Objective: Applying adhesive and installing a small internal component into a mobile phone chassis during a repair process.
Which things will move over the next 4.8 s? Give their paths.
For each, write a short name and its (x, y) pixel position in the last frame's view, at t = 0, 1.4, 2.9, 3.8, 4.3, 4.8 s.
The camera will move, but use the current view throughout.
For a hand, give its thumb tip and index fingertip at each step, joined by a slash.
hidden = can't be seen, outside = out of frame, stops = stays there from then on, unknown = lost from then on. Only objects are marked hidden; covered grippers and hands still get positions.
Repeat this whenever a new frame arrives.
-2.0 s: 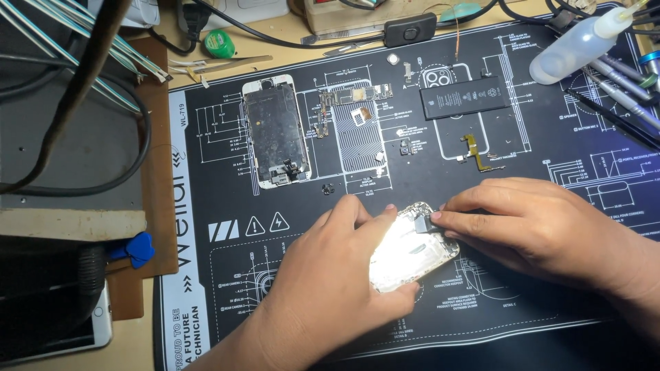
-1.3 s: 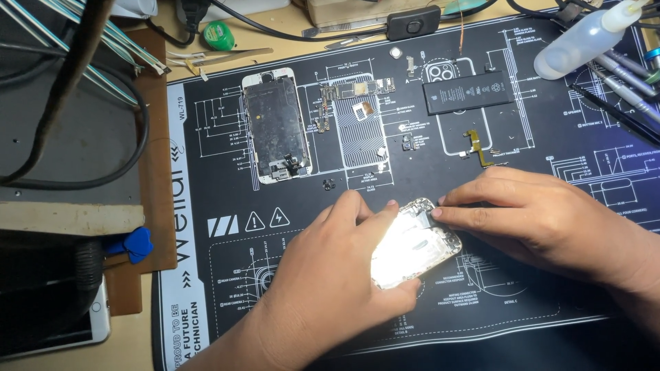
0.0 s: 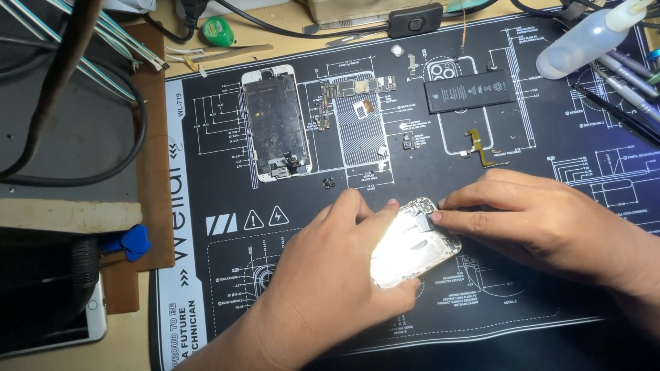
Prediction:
flat black-handled metal blade tool: (430, 222) (429, 220) (428, 223) (463, 223) (426, 233) (421, 227)
left hand: (413, 289)/(396, 204) (415, 291)/(396, 204) (413, 290)/(396, 205) (421, 305)/(393, 205) (409, 300)/(393, 206) (408, 300)/(392, 206)
right hand: (473, 230)/(437, 219) (466, 230)/(438, 213) (464, 233)/(435, 216) (479, 238)/(476, 220) (467, 249)/(442, 234) (455, 248)/(434, 228)

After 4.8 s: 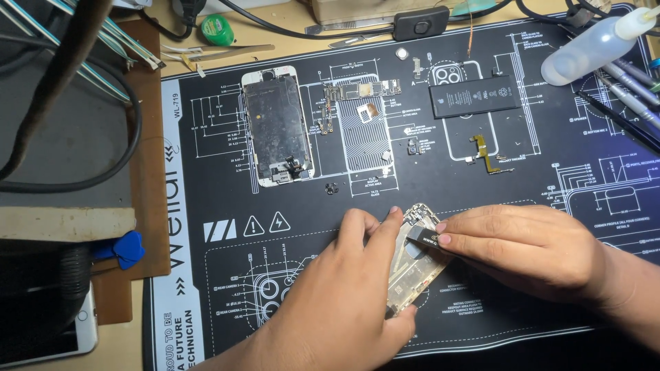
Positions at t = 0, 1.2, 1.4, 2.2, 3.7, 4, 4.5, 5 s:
right hand: (464, 259)/(443, 238) (460, 258)/(443, 238) (459, 257)/(444, 236) (473, 253)/(444, 233) (479, 268)/(443, 236) (478, 265)/(441, 234) (476, 269)/(441, 235) (474, 269)/(439, 235)

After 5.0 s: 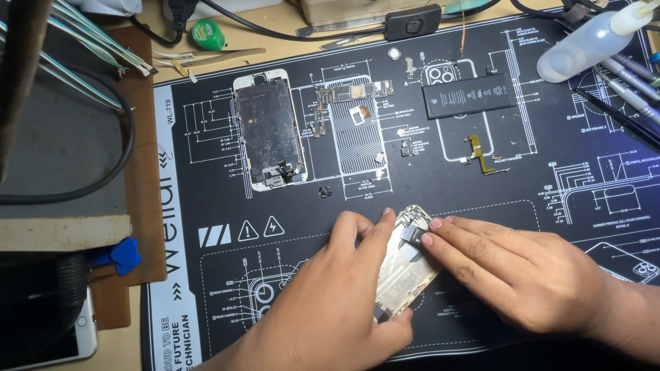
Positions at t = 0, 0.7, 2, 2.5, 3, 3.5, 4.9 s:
gold metal phone chassis: (397, 273) (401, 274) (410, 275) stops
left hand: (412, 315)/(390, 214) (417, 320)/(393, 219) (433, 314)/(382, 219) (437, 318)/(380, 218) (381, 263)/(386, 223) stops
right hand: (464, 274)/(430, 240) (444, 274)/(423, 240) (446, 268)/(425, 236) (449, 266)/(426, 235) (449, 267)/(428, 235) (451, 263)/(431, 233) (456, 262)/(428, 233)

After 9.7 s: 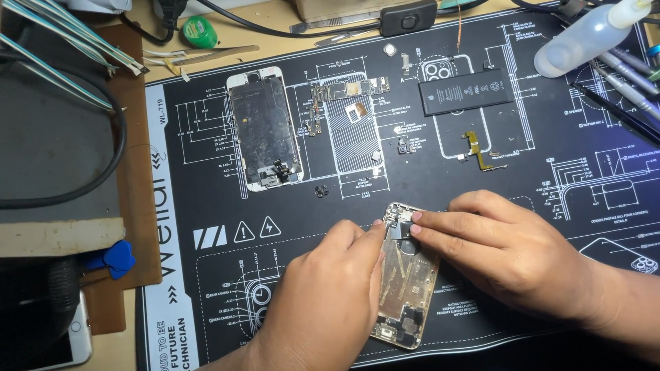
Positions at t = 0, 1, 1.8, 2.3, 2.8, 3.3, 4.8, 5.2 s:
right hand: (441, 253)/(415, 229) (438, 249)/(413, 227) (438, 248)/(413, 227) (438, 249)/(412, 227) (437, 250)/(411, 228) (436, 250)/(411, 228) (437, 249)/(411, 230) (425, 250)/(410, 225)

